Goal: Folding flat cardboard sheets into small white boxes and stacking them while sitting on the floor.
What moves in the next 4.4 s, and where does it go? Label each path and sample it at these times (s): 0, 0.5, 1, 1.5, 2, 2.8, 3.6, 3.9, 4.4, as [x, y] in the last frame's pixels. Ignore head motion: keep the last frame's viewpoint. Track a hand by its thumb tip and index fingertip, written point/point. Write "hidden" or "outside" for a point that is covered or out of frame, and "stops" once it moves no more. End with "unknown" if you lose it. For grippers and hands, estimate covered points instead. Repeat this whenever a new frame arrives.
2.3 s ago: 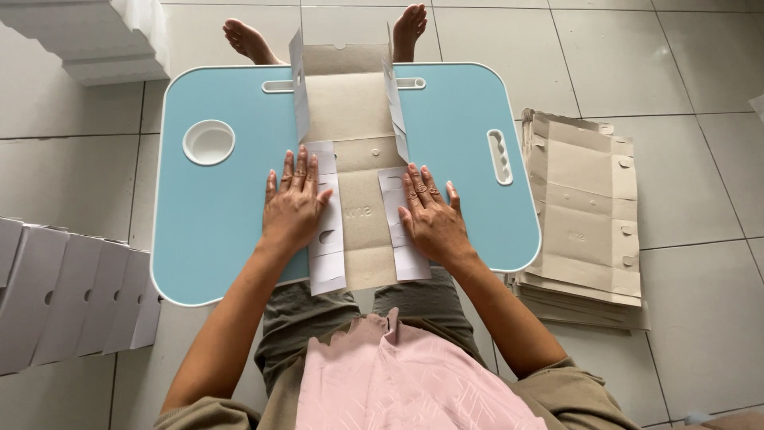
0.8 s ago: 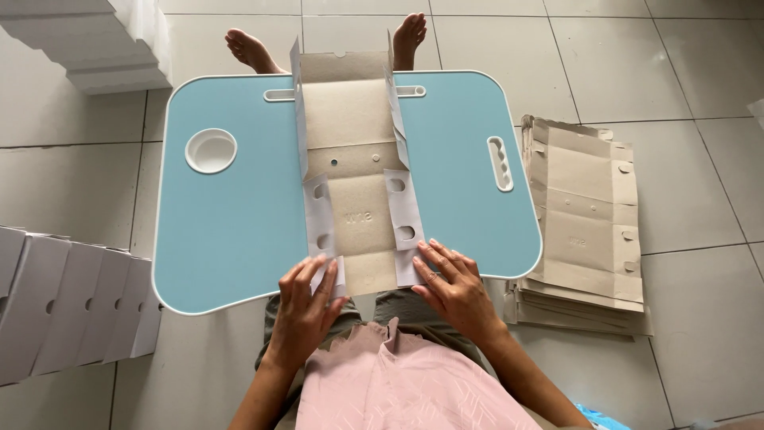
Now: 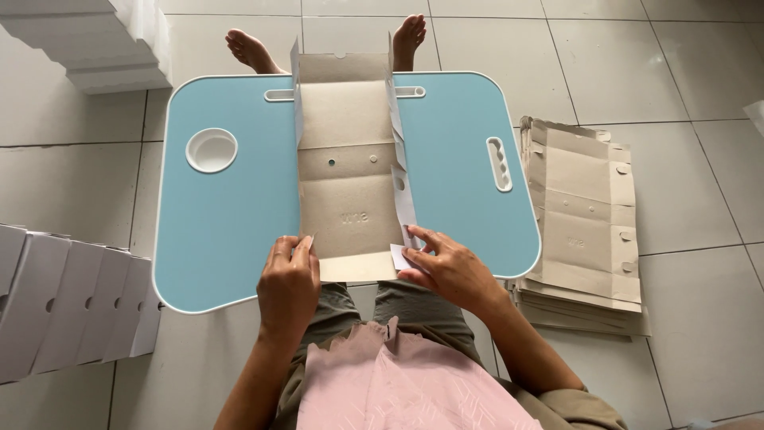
white folding cardboard box: [351, 170] [350, 172] [344, 163] [339, 155] [334, 152] [333, 152] [334, 149] [335, 148] [345, 148]
left hand: [309, 249]/[308, 240] [297, 244]/[294, 219] [402, 257]/[395, 233] [405, 238]/[405, 214] [397, 234]/[398, 208] [395, 227]/[394, 204] [397, 227]/[398, 219] [398, 223]/[402, 212] [356, 211]/[363, 199]
right hand: [402, 270]/[405, 253] [417, 234]/[425, 244] [410, 216]/[419, 224] [416, 210]/[416, 202] [405, 218]/[407, 199] [414, 212]/[417, 181] [406, 216]/[397, 202] [411, 208]/[416, 193] [413, 201]/[408, 200]

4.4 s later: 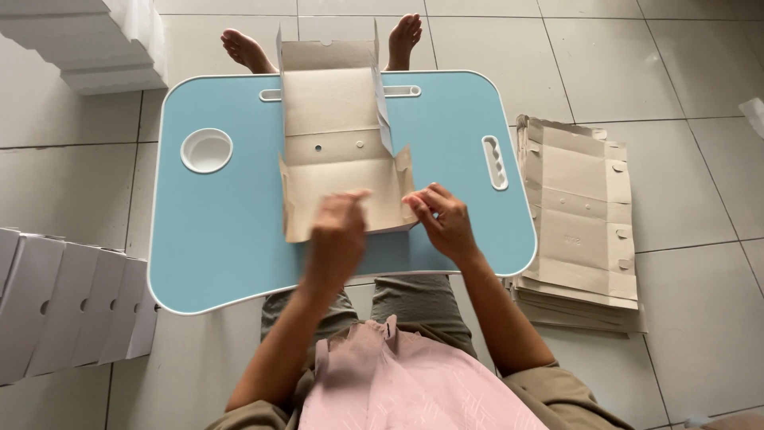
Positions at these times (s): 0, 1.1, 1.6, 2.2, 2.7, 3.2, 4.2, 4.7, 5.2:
white folding cardboard box: [340, 147] [361, 126] [364, 121] [348, 132] [335, 129] stops
left hand: [352, 210]/[358, 198] [337, 200]/[326, 179] [353, 185]/[338, 160] [323, 196]/[317, 171] [319, 132]/[316, 110] [366, 92]/[371, 94] [384, 135]/[391, 119] [383, 139]/[395, 120] [278, 132]/[275, 111]
right hand: [409, 199]/[404, 198] [367, 211]/[365, 195] [378, 199]/[370, 177] [338, 222]/[329, 219] [393, 129]/[409, 150] [396, 123]/[399, 138] [404, 113]/[402, 130] [393, 115]/[395, 112] [395, 116]/[393, 108]

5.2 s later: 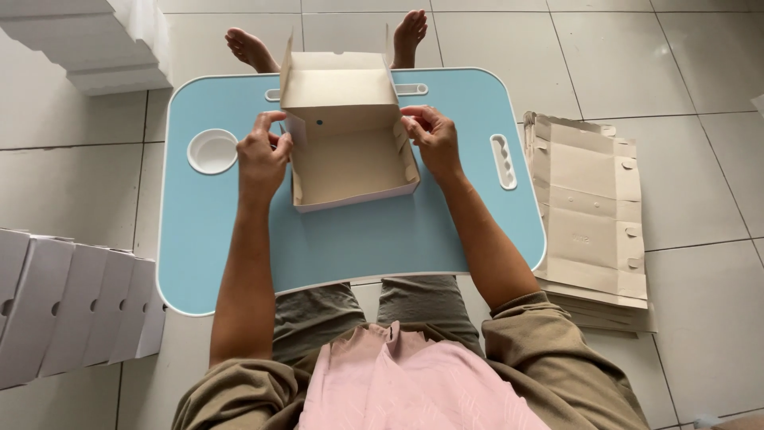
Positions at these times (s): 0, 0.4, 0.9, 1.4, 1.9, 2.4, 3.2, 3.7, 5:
white folding cardboard box: [347, 129] [350, 126] [348, 125] [350, 122] [345, 122] [345, 123] [340, 133] [330, 138] [302, 117]
left hand: [287, 136]/[285, 115] [285, 144]/[282, 122] [286, 139]/[282, 123] [289, 138]/[284, 120] [294, 141]/[283, 123] [292, 127]/[284, 127] [281, 149]/[281, 108] [277, 132]/[271, 123] [391, 81]/[387, 48]
right hand: [405, 119]/[403, 111] [384, 102]/[386, 93] [315, 134]/[304, 123] [315, 147]/[299, 125] [310, 151]/[295, 134] [305, 157]/[294, 143] [395, 90]/[389, 69] [384, 98]/[366, 99] [360, 123]/[380, 87]

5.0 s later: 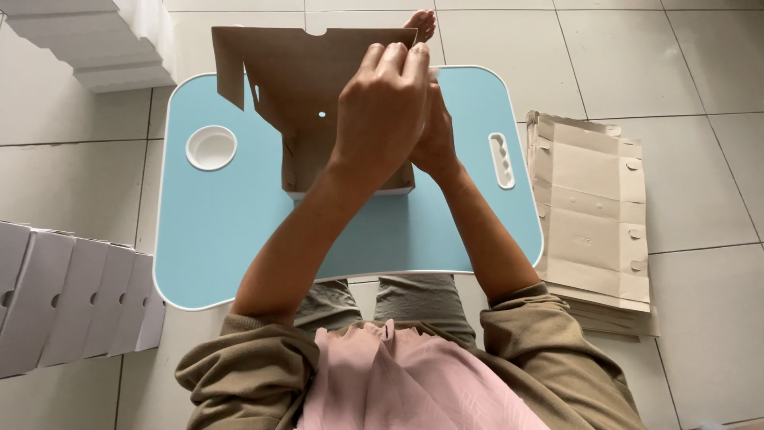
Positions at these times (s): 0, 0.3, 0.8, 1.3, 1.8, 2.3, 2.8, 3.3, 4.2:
white folding cardboard box: [328, 113] [328, 106] [342, 108] [339, 107] [340, 107] [343, 102] [339, 104] [336, 104] [369, 120]
left hand: [419, 78]/[417, 46] [415, 62]/[427, 24] [407, 91]/[408, 84] [408, 98]/[404, 94] [412, 103]/[411, 98] [416, 108]/[416, 96] [413, 106]/[417, 94] [411, 115]/[414, 97] [329, 111]/[284, 82]
right hand: [382, 120]/[404, 85] [400, 118]/[413, 85] [426, 95]/[420, 83] [416, 99]/[420, 99] [413, 100]/[424, 99] [418, 106]/[421, 100] [419, 110]/[423, 104] [411, 116]/[417, 107] [444, 86]/[456, 96]

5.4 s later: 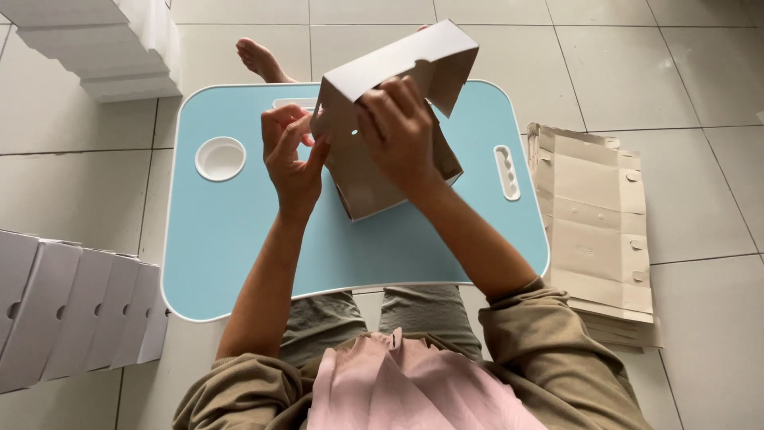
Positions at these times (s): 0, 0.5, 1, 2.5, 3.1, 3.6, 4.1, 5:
white folding cardboard box: [392, 119] [386, 118] [386, 119] [371, 146] [380, 149] [370, 151] [372, 134] [356, 182]
left hand: [333, 129]/[325, 118] [329, 123]/[327, 122] [330, 126]/[328, 123] [309, 125]/[287, 88] [324, 131]/[305, 89] [312, 147]/[313, 97] [300, 127]/[307, 117] [258, 157]/[279, 119]
right hand: [356, 102]/[358, 104] [341, 130]/[332, 121] [346, 136]/[343, 123] [430, 182]/[428, 180] [427, 126]/[425, 116] [420, 120]/[418, 110] [426, 121]/[427, 123] [439, 151]/[413, 129]

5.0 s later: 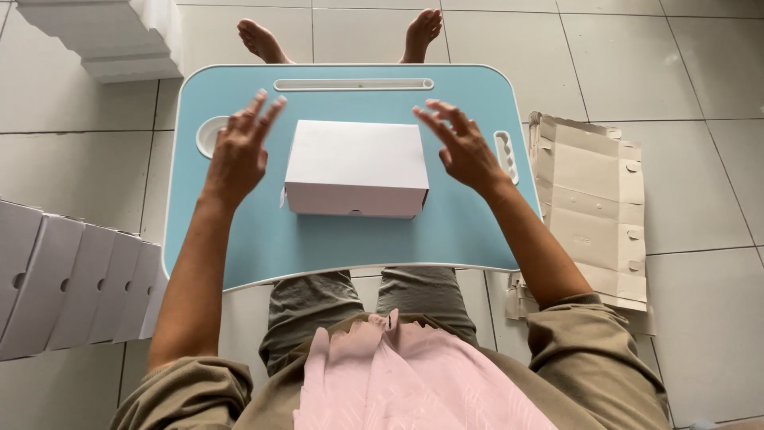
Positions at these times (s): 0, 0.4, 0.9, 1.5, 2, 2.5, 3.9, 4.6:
white folding cardboard box: [357, 166] [359, 171] [358, 153] [306, 136] outside outside hidden hidden
left hand: [258, 140]/[279, 101] [318, 180]/[323, 148] [328, 185]/[320, 148] [289, 182]/[245, 158] outside outside [113, 226]/[65, 215] [162, 187]/[122, 164]
right hand: [441, 136]/[415, 111] [390, 205]/[380, 175] [400, 185]/[387, 165] [363, 133]/[366, 113] [40, 177]/outside outside [184, 138]/[185, 118] [292, 158]/[302, 117]

